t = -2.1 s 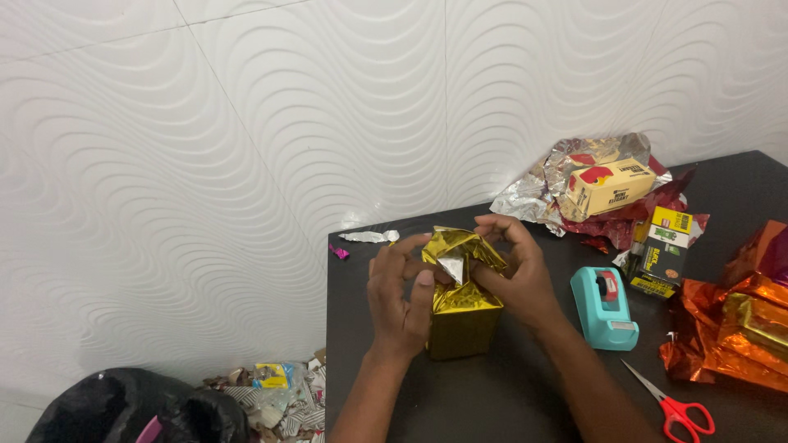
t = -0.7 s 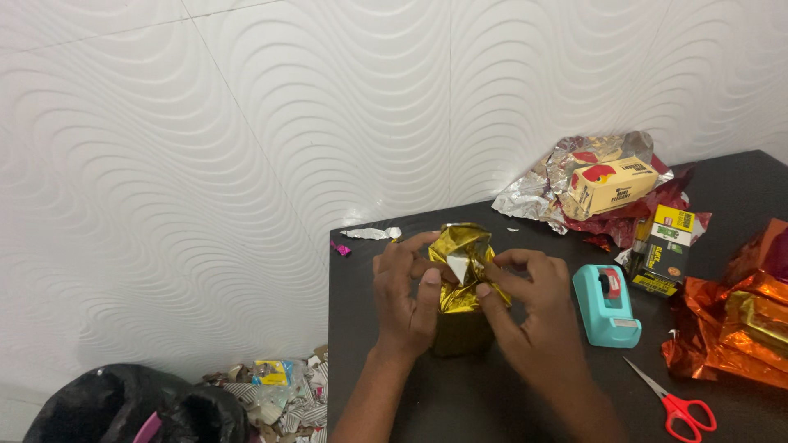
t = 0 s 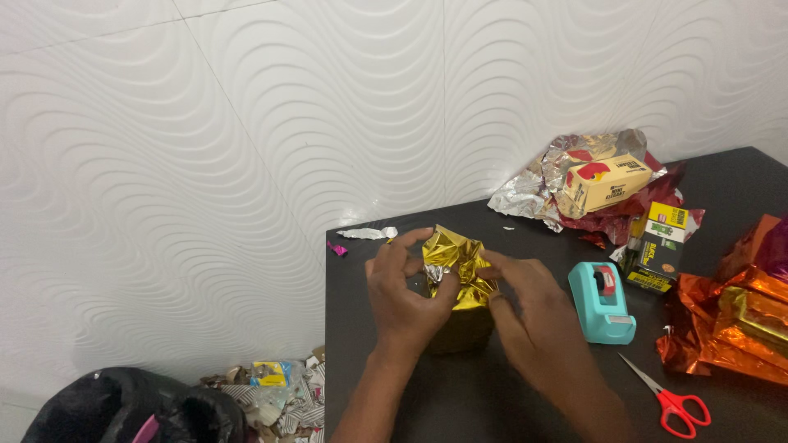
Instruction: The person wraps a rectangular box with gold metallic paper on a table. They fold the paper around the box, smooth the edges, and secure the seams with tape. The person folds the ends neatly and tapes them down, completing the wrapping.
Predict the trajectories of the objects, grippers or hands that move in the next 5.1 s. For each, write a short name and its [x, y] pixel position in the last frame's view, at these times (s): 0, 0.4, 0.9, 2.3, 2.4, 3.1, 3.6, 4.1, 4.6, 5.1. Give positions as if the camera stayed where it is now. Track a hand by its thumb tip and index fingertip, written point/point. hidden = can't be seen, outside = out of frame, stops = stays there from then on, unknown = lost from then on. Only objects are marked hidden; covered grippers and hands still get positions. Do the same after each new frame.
box wrapped in gold metallic paper: [461, 297] [462, 296] [457, 294] [474, 293] [477, 295] [473, 298] [476, 299] [477, 302] [471, 287] [474, 286]
left hand: [449, 272]/[429, 232] [459, 265]/[435, 234] [471, 287]/[439, 220] [458, 275]/[441, 246] [461, 277]/[454, 262] [453, 297]/[464, 288] [452, 255]/[445, 238] [472, 273]/[477, 258] [477, 296]/[474, 255] [475, 294]/[471, 250]
right hand: [494, 296]/[487, 255] [459, 262]/[462, 232] [471, 281]/[459, 256] [483, 304]/[483, 274] [490, 295]/[488, 268] [484, 319]/[477, 285] [489, 333]/[476, 297] [486, 326]/[481, 300] [477, 301]/[476, 271] [480, 304]/[502, 247]

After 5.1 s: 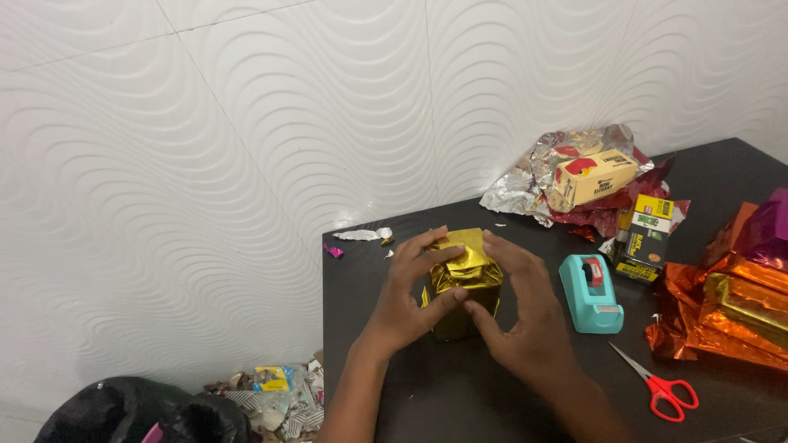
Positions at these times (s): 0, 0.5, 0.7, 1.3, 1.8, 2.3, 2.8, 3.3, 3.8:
box wrapped in gold metallic paper: [463, 285] [467, 272] [471, 273] [472, 281] [457, 268] [421, 286] [428, 287] [432, 291] [435, 297]
left hand: [465, 294]/[460, 251] [469, 299]/[416, 221] [467, 301]/[418, 224] [427, 239]/[423, 237] [417, 228]/[405, 213] [405, 273]/[391, 262] [398, 292]/[385, 276] [435, 378]/[378, 320] [396, 368]/[374, 341]
right hand: [469, 303]/[487, 247] [484, 267]/[504, 225] [486, 264]/[497, 233] [496, 252]/[494, 238] [512, 219]/[495, 209] [489, 225]/[495, 212] [445, 335]/[477, 317] [456, 354]/[496, 323] [502, 354]/[518, 320]

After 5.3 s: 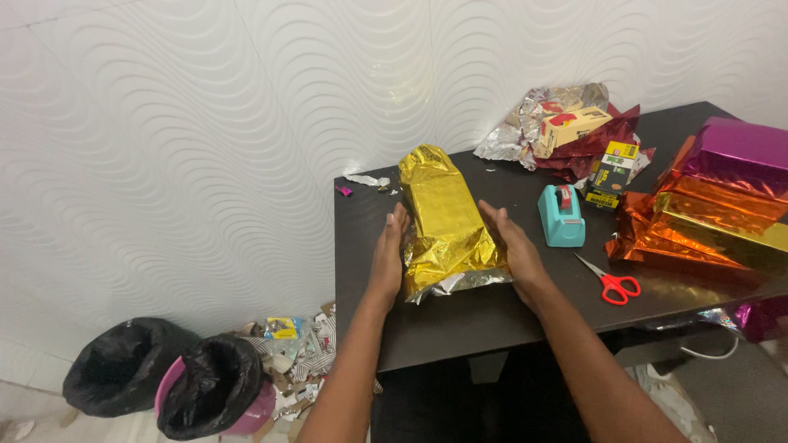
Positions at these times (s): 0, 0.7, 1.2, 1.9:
left hand: [390, 214]/[400, 202] [408, 260]/[383, 239] [411, 287]/[408, 260] [392, 258]/[388, 242]
right hand: [504, 209]/[480, 203] [500, 255]/[503, 238] [494, 271]/[505, 258] [464, 297]/[475, 294]

